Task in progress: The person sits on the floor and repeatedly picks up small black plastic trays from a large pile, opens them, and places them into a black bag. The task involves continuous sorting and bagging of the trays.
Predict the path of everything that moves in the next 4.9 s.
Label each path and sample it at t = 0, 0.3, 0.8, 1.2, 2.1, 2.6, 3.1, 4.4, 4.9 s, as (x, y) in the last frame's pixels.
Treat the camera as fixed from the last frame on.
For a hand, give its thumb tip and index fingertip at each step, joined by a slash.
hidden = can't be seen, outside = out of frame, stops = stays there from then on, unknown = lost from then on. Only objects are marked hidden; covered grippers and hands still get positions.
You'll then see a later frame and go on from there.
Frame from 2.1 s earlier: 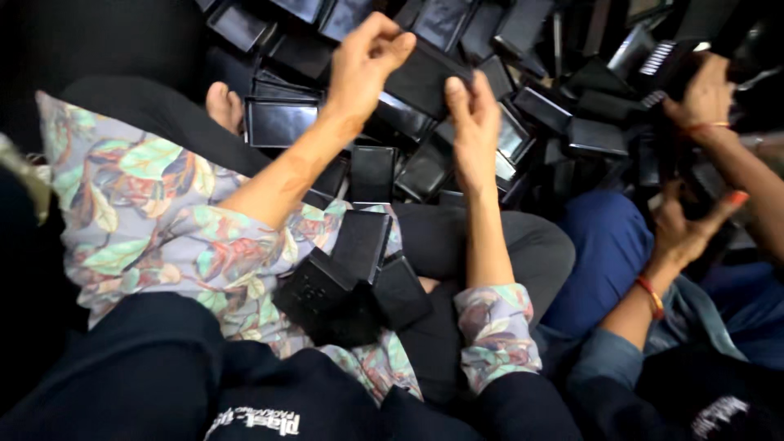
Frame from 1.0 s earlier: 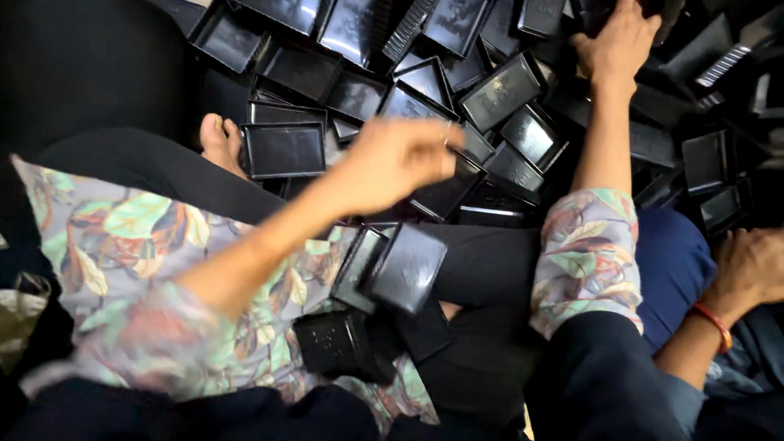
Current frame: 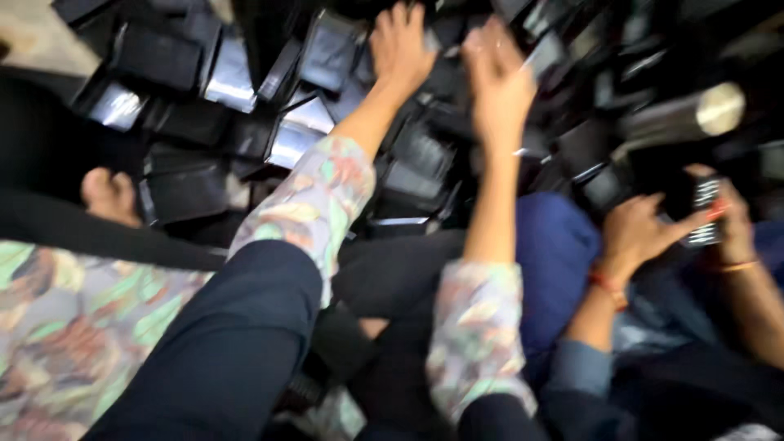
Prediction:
stack of black plastic trays: (283, 296) (283, 296) (283, 296) (283, 296) (283, 296) (279, 316) (266, 314) (356, 253) outside
stack of black plastic trays: (339, 343) (339, 343) (339, 343) (339, 343) (339, 343) (363, 299) (309, 306) (403, 258) outside
stack of black plastic trays: hidden (402, 34) (385, 95) (297, 104) (275, 237) (299, 265) (308, 225) (362, 217) (507, 361)
left hand: (440, 34)/outside (409, 13)/outside (376, 48)/(397, 44) (262, 34)/(290, 36) (272, 185)/(259, 193) (321, 265)/(305, 225) (297, 216)/(303, 193) (333, 202)/(344, 191) (340, 290)/(379, 296)
right hand: (471, 38)/(494, 12) (466, 55)/(478, 39) (393, 78)/(413, 53) (301, 151)/(320, 95) (342, 304)/(349, 249) (381, 280)/(376, 258) (306, 304)/(333, 219) (449, 251)/(422, 226) (522, 435)/(499, 350)

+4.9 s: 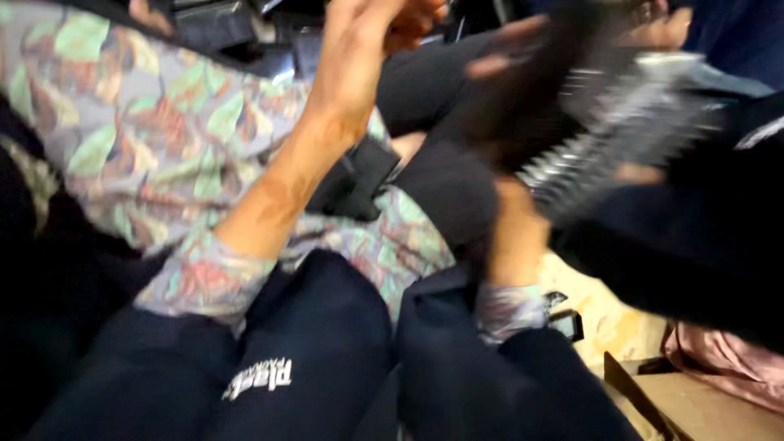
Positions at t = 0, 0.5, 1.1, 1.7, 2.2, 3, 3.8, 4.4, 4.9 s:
stack of black plastic trays: (337, 184) (337, 184) (329, 154) (417, 127) hidden hidden hidden hidden hidden
stack of black plastic trays: (371, 169) (371, 169) (362, 167) (434, 131) hidden hidden hidden hidden hidden
stack of black plastic trays: hidden hidden hidden hidden hidden outside (291, 18) (254, 22) (177, 12)
left hand: outside/(428, 10) (378, 103)/(367, 86) (335, 151)/(333, 126) (350, 28)/(358, 37) unknown
right hand: (568, 143)/(536, 89) (501, 195)/(510, 91) (366, 200)/(349, 116) (472, 135)/(479, 37) (527, 18)/outside (355, 11)/outside (427, 1)/outside (316, 45)/(308, 1) outside

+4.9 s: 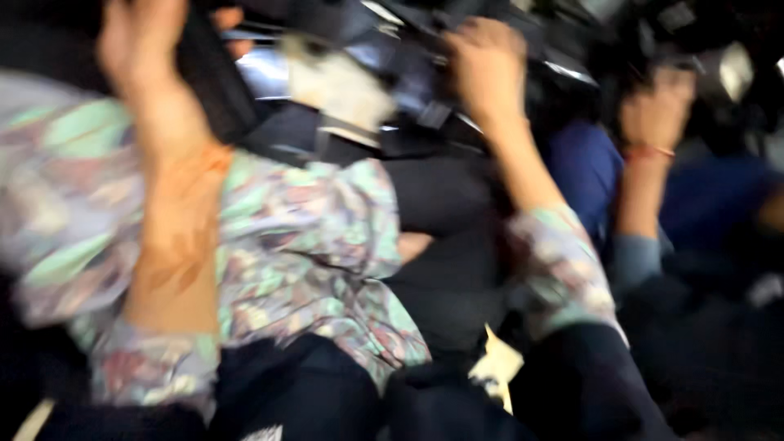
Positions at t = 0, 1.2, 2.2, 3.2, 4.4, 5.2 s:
stack of black plastic trays: (214, 74) (197, 63) (291, 123) (309, 93) (388, 68) (355, 262)
left hand: (165, 3)/outside outside (335, 68)/(345, 69) (292, 24)/(327, 36) (359, 56)/(363, 47) (409, 197)/(408, 190)
right hand: (458, 52)/(452, 40) (481, 69)/(481, 58) outside (342, 54)/(337, 20) (421, 92)/(437, 66) outside

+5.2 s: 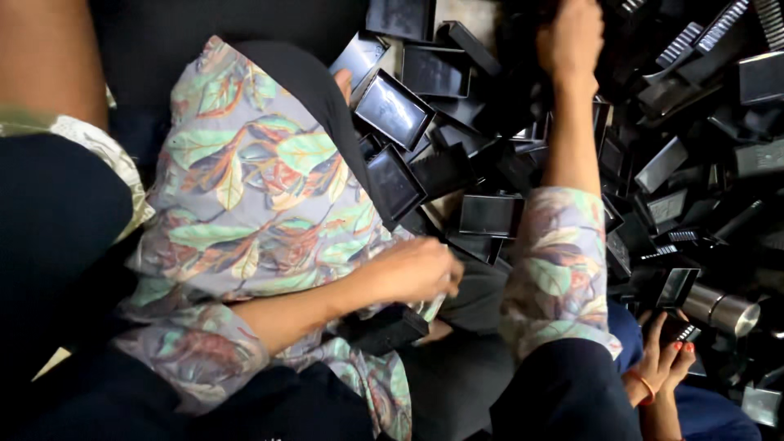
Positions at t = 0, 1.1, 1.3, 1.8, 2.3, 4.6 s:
stack of black plastic trays: hidden (440, 198) (433, 198) (436, 233) (411, 201) (419, 342)
left hand: (447, 294)/(447, 285) (433, 131)/(469, 135) (438, 128)/(466, 138) (481, 191)/(483, 205) (395, 144)/(414, 168) (432, 150)/(453, 156)

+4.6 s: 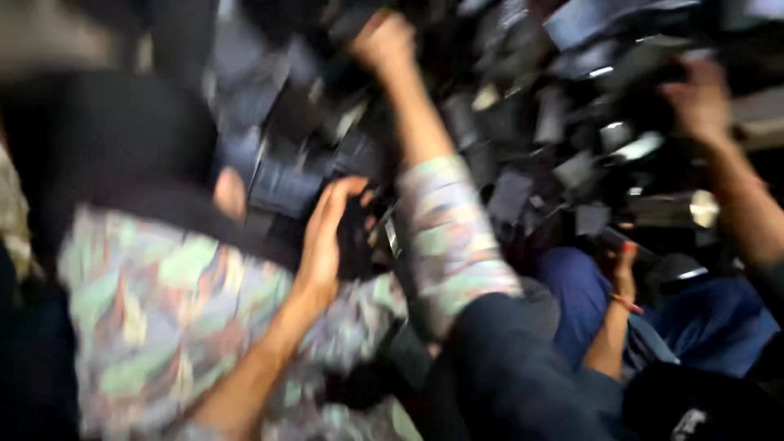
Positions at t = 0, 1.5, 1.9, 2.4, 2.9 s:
stack of black plastic trays: (353, 233) (303, 215) (327, 215) (345, 223) (397, 205)
left hand: (335, 192)/(359, 188) (259, 175)/(280, 181) (290, 176)/(310, 183) (319, 175)/(345, 179) (358, 184)/(373, 181)

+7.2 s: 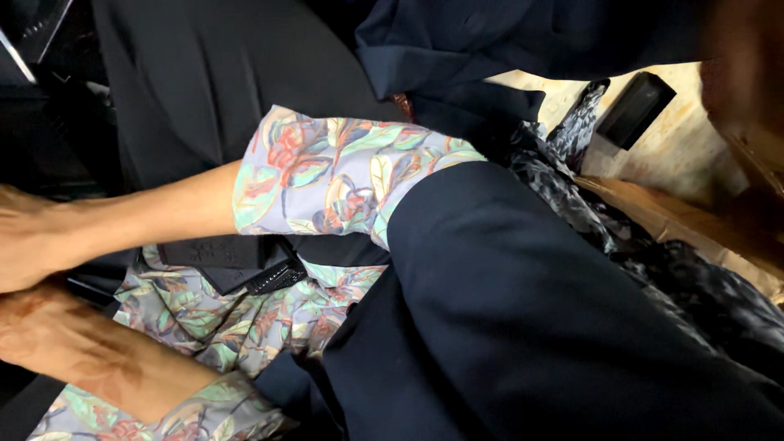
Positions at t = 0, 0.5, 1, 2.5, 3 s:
stack of black plastic trays: hidden outside outside (44, 267) (96, 255)
left hand: outside outside outside outside outside/(16, 198)

